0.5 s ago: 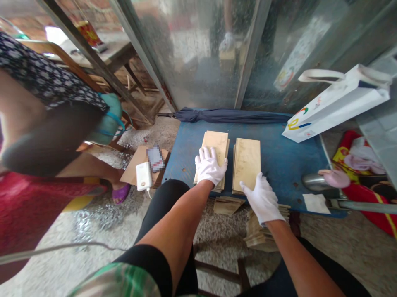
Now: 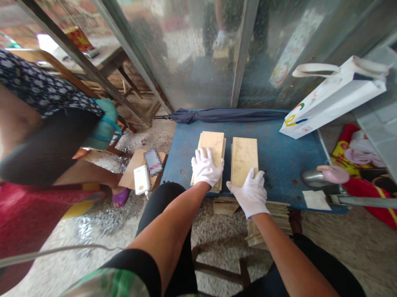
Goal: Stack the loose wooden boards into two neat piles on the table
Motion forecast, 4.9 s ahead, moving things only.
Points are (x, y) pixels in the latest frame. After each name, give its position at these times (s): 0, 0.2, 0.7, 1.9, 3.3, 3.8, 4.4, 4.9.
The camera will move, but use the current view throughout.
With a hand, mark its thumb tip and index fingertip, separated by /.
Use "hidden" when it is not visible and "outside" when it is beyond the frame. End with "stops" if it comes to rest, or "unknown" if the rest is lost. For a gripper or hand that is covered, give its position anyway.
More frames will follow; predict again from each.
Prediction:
thin light wooden board: (245, 163) (245, 163) (245, 163) (250, 169) (255, 189) (255, 189) (256, 187) (266, 188)
right hand: (230, 182)/(255, 169) (232, 182)/(257, 169) (230, 183)/(254, 169) (239, 179)/(265, 167) (258, 183)/(260, 189) (259, 169)/(263, 175) (265, 166)/(264, 173) (275, 177)/(273, 182)

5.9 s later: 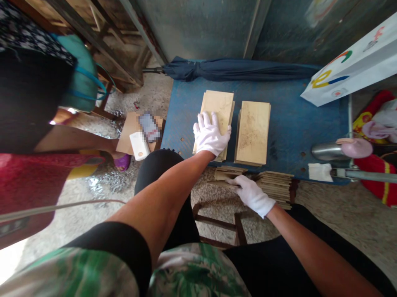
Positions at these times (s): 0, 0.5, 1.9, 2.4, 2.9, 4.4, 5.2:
thin light wooden board: (225, 185) (227, 185) (229, 183) (228, 179) (228, 174) stops
thin light wooden board: (254, 132) (254, 132) (254, 132) (254, 132) (254, 132) (259, 130) (259, 142)

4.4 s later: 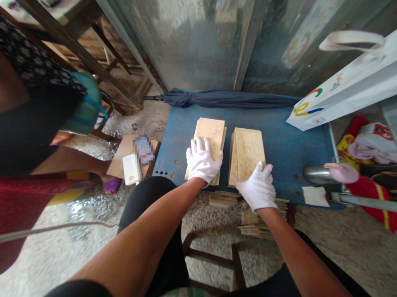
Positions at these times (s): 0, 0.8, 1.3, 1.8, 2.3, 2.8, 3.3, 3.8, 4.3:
thin light wooden board: (251, 156) (252, 166) (259, 171) (273, 179) (230, 202) (226, 197) (224, 198) (221, 214) (218, 211)
right hand: (236, 179)/(263, 162) (262, 154)/(263, 157) (270, 157)/(267, 159) (286, 175)/(282, 180) (240, 205)/(238, 201) (235, 200)/(234, 196) (231, 199)/(232, 195) (228, 216)/(225, 209) (233, 213)/(225, 205)

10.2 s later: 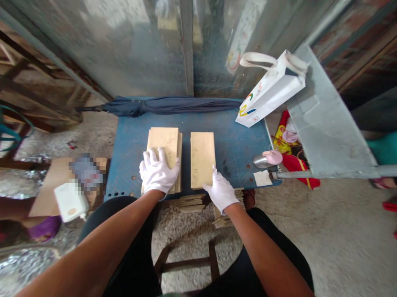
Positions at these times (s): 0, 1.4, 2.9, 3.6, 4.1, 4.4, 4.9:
thin light wooden board: (203, 159) (203, 159) (209, 163) (198, 220) (198, 217) (199, 213) (201, 207)
right hand: (205, 185)/(215, 168) (198, 166)/(217, 153) (195, 155)/(226, 141) (188, 209)/(220, 192) (185, 213)/(218, 193) (185, 210)/(217, 191) (191, 203)/(219, 186)

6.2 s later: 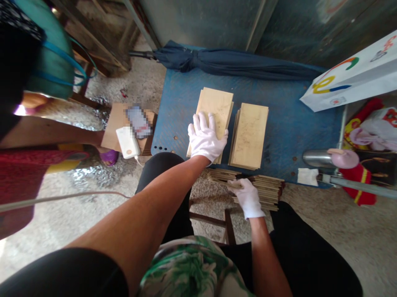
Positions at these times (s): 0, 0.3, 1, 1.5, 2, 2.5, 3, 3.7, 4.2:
thin light wooden board: (226, 186) (224, 186) (218, 190) (220, 187) (219, 180) stops
right hand: (229, 184)/(231, 186) (229, 190)/(229, 188) (219, 194)/(221, 191) (222, 192)/(225, 190) (229, 187)/(231, 187) (248, 170)/(262, 167) (238, 134)/(269, 125) (234, 127)/(270, 115) (243, 123)/(284, 115)

